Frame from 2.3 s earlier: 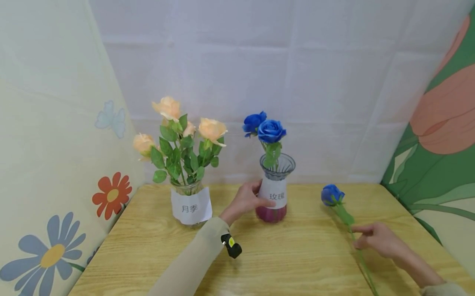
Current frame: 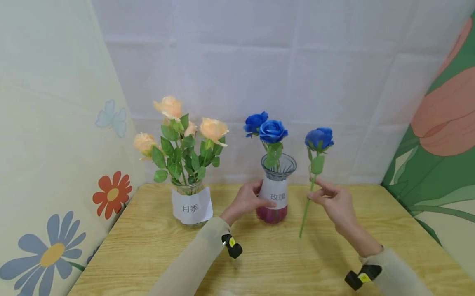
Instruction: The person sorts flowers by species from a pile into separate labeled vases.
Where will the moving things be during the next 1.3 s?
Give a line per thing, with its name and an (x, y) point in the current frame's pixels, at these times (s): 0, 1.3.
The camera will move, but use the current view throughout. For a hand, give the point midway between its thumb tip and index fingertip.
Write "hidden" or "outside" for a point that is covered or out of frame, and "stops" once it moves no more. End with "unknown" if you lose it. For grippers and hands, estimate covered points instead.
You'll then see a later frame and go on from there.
blue rose with green stem: (316, 169) (295, 132)
right hand: (304, 185) (282, 146)

